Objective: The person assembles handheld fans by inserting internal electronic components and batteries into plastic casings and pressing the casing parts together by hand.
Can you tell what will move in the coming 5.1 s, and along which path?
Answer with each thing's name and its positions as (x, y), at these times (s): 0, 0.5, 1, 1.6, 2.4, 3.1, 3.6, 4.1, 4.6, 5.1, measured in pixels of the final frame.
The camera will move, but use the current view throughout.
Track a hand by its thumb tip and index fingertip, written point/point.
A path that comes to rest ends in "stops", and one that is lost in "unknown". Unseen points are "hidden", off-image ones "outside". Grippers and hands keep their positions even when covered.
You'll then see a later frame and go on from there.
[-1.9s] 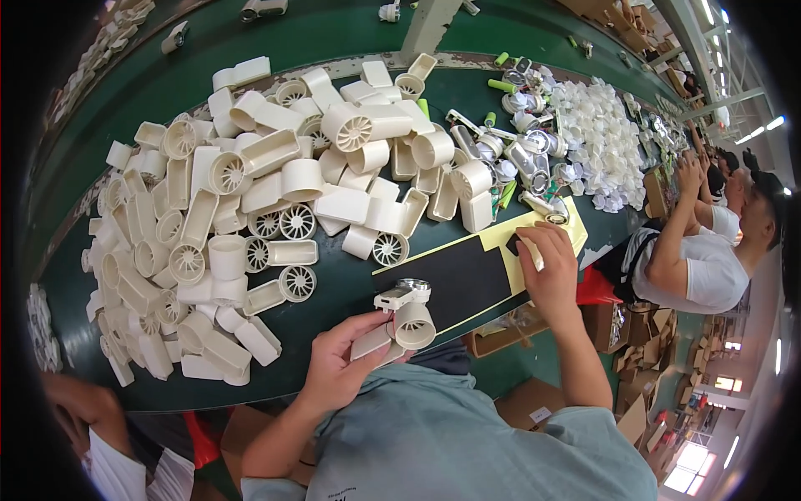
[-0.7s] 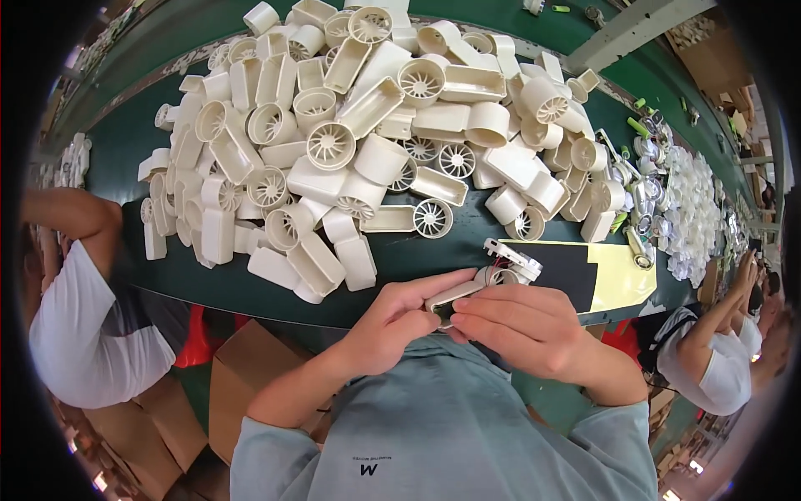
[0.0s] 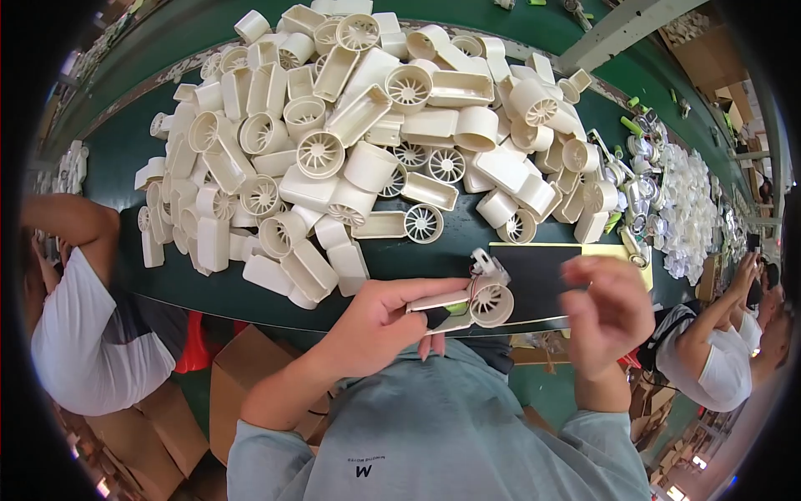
white plastic fan casing: (461, 309) (532, 391) (450, 336) (443, 330) (462, 324) (468, 313) (448, 301) (454, 314) (475, 320) (484, 189)
chrome fan front with electronics and battery: (488, 269) (485, 334) (458, 318) (454, 314) (472, 314) (475, 303) (477, 296) (480, 298) (509, 245) (541, 174)
left hand: (424, 322)/(468, 278) (484, 400)/(532, 368) (445, 356)/(443, 317) (455, 341)/(454, 309) (469, 344)/(460, 297) (487, 346)/(482, 290) (447, 289)/(459, 298) (439, 277)/(477, 334) (493, 340)/(497, 298) (456, 282)/(416, 201)
right hand: (567, 298)/(590, 267) (510, 321)/(464, 285) (489, 322)/(483, 292) (480, 328)/(478, 302) (498, 327)/(494, 309) (538, 272)/(507, 278) (549, 255)/(498, 255) (507, 323)/(491, 290) (538, 290)/(515, 287) (528, 216)/(518, 143)

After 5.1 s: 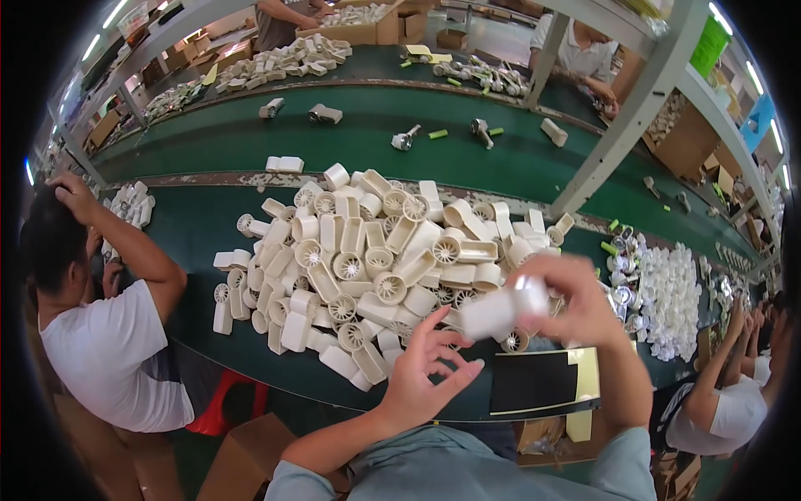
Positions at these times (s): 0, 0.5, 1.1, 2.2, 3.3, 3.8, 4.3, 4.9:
white plastic fan casing: (498, 313) hidden hidden (495, 188) stops
white plastic fan casing: (340, 363) (340, 363) (340, 363) (484, 394) (487, 399) (496, 396) (508, 389) (486, 387)
chrome fan front with electronics and battery: (404, 138) (404, 138) (415, 135) (524, 393) (541, 383) (490, 373) (501, 363) (468, 357)
black foam pad: hidden hidden hidden hidden hidden (574, 371) (593, 375) (603, 367)
left hand: (478, 366)/(455, 318) (220, 441)/(312, 470) (373, 390)/(323, 360) (461, 386)/(481, 368) (479, 401)/(487, 389) (491, 394)/(505, 385) (500, 394)/(514, 371) (478, 388)/(489, 378)
right hand: (520, 324)/(516, 284) (467, 148)/(465, 136) (426, 137)/(409, 128) (547, 399)/(540, 365) (557, 385)/(561, 358) (578, 385)/(588, 366) (592, 385)/(605, 370) (601, 376)/(609, 367)

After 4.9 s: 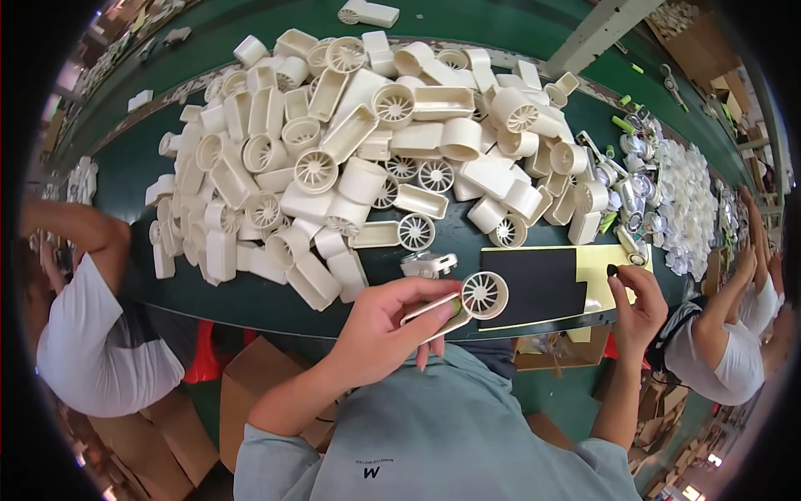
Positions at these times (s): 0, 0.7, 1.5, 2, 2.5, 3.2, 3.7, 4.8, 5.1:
white plastic fan casing: (458, 307) (427, 316) (466, 367) (437, 326) (429, 331) (427, 320) (442, 320) (461, 318) (470, 321)
chrome fan front with electronics and battery: (428, 264) (436, 270) (470, 311) (439, 301) (435, 304) (436, 301) hidden (465, 294) (484, 291)
black foam pad: (612, 271) (417, 331) (435, 363) hidden hidden hidden hidden hidden hidden
left hand: (446, 310)/(462, 291) (413, 301)/(451, 294) (420, 362)/(461, 336) (444, 336)/(446, 305) (426, 335)/(432, 296) (421, 319)/(428, 282) (464, 341)/(447, 290) (477, 345)/(460, 276) (469, 334)/(463, 289)
right hand: (609, 283)/(619, 273) (457, 349)/(436, 336) (484, 317)/(436, 272) (482, 318)/(471, 292) (483, 321)/(471, 294) (481, 320)/(466, 297) (480, 272)/(457, 284) (501, 292)/(486, 279) (518, 284)/(487, 282)

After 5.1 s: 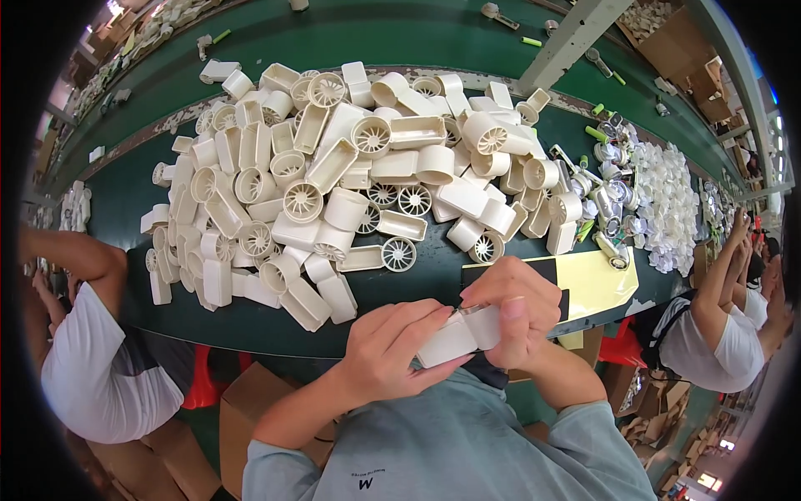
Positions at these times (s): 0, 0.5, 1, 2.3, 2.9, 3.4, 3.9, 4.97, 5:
white plastic fan casing: (458, 336) (395, 263) outside stops
chrome fan front with electronics and battery: (471, 308) (450, 212) hidden hidden hidden hidden hidden hidden hidden
white plastic fan casing: (298, 296) (302, 294) (305, 293) (404, 351) (435, 313) (429, 318) (444, 319) (473, 310) (471, 311)
chrome fan front with electronics and battery: (499, 16) (499, 16) (499, 16) (459, 50) (499, 326) (498, 308) (519, 289) (483, 278) (483, 278)
left hand: (460, 349)/(451, 307) (379, 327)/(331, 277) (328, 319)/(281, 276) (395, 373)/(392, 331) (384, 290)/(440, 275) (406, 322)/(437, 283) (438, 338)/(442, 288) (461, 320)/(466, 289) (461, 320)/(464, 288)
right hand: (501, 299)/(474, 299) (453, 255)/(428, 193) (488, 37)/(486, 37) (471, 67)/(467, 49) (496, 356)/(486, 295) (509, 328)/(515, 285) (535, 318)/(514, 297) (581, 301)/(589, 284) (587, 296)/(596, 279)

